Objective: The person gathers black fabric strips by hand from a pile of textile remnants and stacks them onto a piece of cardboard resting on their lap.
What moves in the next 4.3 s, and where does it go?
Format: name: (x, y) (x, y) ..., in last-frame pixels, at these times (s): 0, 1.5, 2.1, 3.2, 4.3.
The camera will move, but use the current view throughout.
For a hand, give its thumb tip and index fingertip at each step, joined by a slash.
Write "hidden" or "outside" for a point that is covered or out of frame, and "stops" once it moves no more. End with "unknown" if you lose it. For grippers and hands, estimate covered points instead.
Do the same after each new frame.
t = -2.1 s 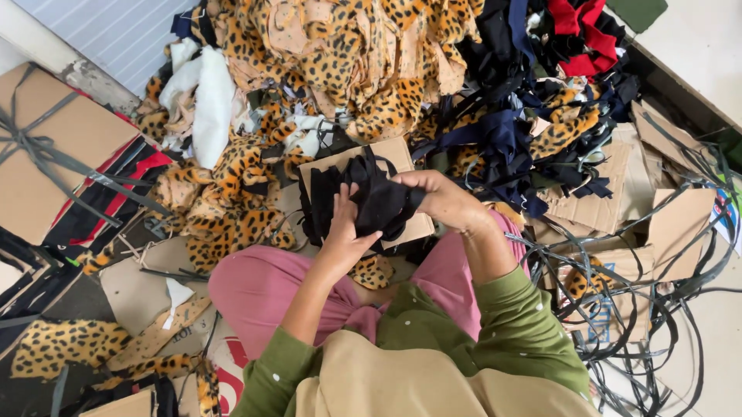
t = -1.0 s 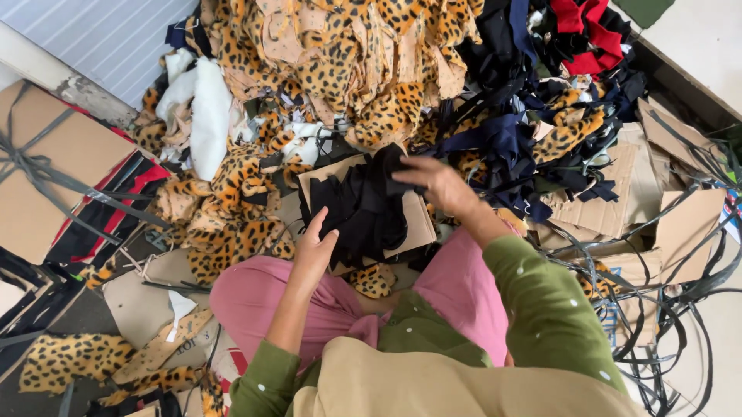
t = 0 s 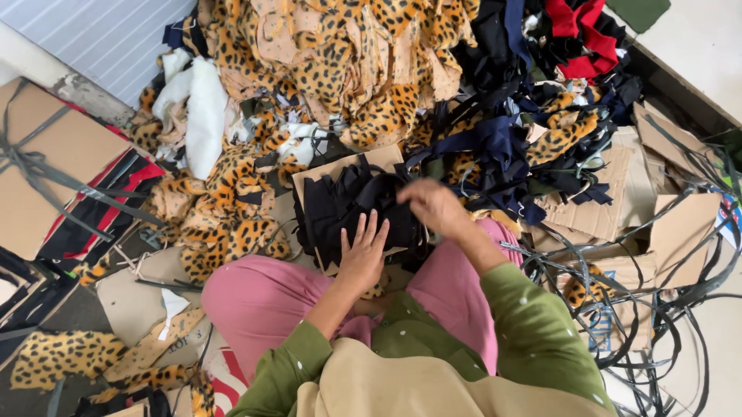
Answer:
wide black fabric strip: (380, 203) (374, 206) (369, 205) (361, 200) hidden
left hand: (381, 255)/(387, 222) (374, 263)/(372, 235) (369, 258)/(362, 231) (358, 248)/(344, 219) (421, 234)/(415, 202)
right hand: (408, 209)/(393, 202) (394, 195)/(405, 180) (388, 186)/(386, 177) (357, 206)/(358, 181) (502, 206)/(509, 193)

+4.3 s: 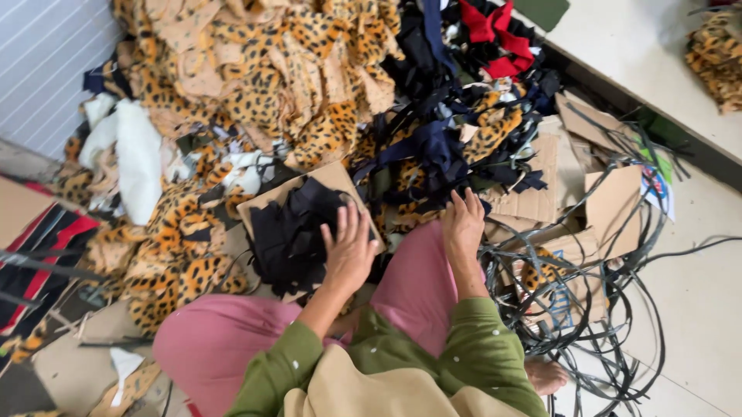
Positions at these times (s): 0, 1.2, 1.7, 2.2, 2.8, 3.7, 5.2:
small black fabric scrap: hidden (339, 282) (266, 220) (329, 194) hidden hidden hidden
left hand: (375, 242)/(364, 212) (331, 259)/(337, 240) (248, 272)/(263, 257) (251, 266)/(252, 254) (303, 232)/(286, 213) (345, 233)/(326, 209) (358, 235)/(360, 221)
right hand: (448, 203)/(453, 190) (332, 287)/(333, 266) (267, 216)/(276, 212) (339, 177)/(341, 182) (300, 218)/(297, 197) (389, 200)/(392, 180) (389, 240)/(401, 240)

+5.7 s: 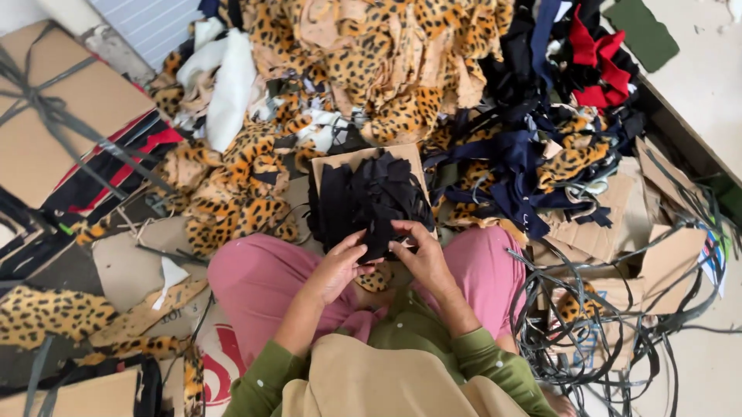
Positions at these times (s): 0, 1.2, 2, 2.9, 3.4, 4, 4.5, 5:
black fabric piece: (380, 235) (367, 193) (367, 194) (373, 182) stops
left hand: (367, 248)/(369, 230) (320, 223)/(319, 205) (321, 216)/(320, 199) (349, 204)/(344, 180) (373, 207)/(366, 179) (376, 207)/(367, 183) (381, 215)/(370, 187) (381, 224)/(373, 193)
right hand: (391, 245)/(390, 230) (372, 175)/(380, 169) (387, 183)/(385, 173) (399, 164)/(398, 159) (395, 167)/(400, 151) (373, 181)/(380, 159) (399, 194)/(411, 169) (479, 230)/(493, 208)

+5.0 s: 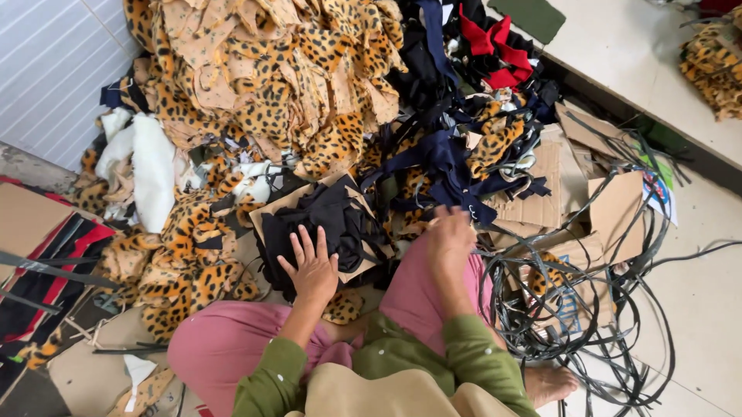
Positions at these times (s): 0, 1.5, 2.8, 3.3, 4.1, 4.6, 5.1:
long thin black fabric strip: hidden (350, 240) (309, 303) (298, 337) (305, 295) (325, 260) (336, 234)
olive green fabric strip: hidden (363, 167) (336, 189) (328, 182) (429, 144) stops
left hand: (335, 257)/(319, 230) (333, 301)/(334, 291) (303, 312)/(304, 307) (284, 341)/(291, 328) (298, 306)/(305, 293) (300, 279)/(303, 264) (292, 284)/(288, 263)
right hand: (431, 235)/(437, 210) (361, 229)/(362, 231) (313, 343)/(309, 337) (348, 203)/(336, 187) (312, 311)/(295, 273) (337, 253)/(331, 244) (361, 235)/(359, 216)

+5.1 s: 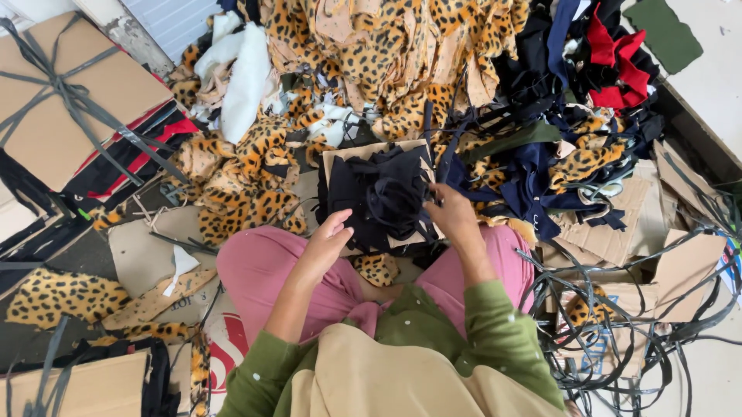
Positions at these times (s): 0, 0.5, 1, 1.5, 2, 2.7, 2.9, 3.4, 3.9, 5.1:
left hand: (352, 230)/(351, 210) (333, 230)/(323, 213) (327, 230)/(320, 213) (330, 233)/(323, 214) (332, 233)/(325, 214) (332, 234)/(324, 214) (332, 234)/(324, 215) (333, 234)/(326, 215) (335, 236)/(329, 214) (353, 235)/(344, 211)
right hand: (423, 207)/(426, 189) (424, 254)/(434, 247) (429, 246)/(434, 238) (426, 247)/(434, 232) (425, 250)/(435, 235) (440, 233)/(434, 236) (444, 231)/(435, 236) (445, 232)/(442, 229) (440, 238)/(443, 228) (381, 236)/(384, 213)

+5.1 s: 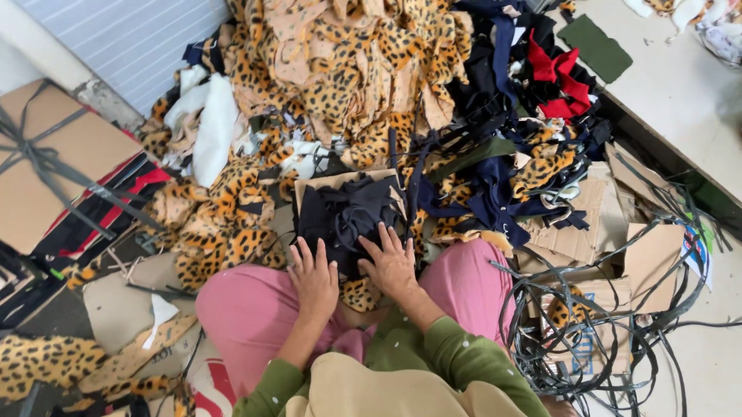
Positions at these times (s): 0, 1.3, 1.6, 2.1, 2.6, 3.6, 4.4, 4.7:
long charcoal fabric strip: (393, 148) (442, 167) (392, 202) (361, 238) (355, 244) (320, 266) (324, 283) (323, 292)
left hand: (331, 263)/(320, 241) (333, 262)/(324, 239) (345, 260)/(344, 244) (335, 289)/(343, 284) (312, 300)/(310, 279) (293, 286)/(297, 268) (322, 288)/(331, 278) (324, 298)/(325, 284)
right hand: (358, 261)/(360, 239) (459, 201)/(465, 189) (386, 259)/(386, 246) (359, 263)/(347, 290) (333, 282)/(346, 278) (370, 255)/(353, 238) (326, 299)/(331, 285) (347, 277)/(339, 274)

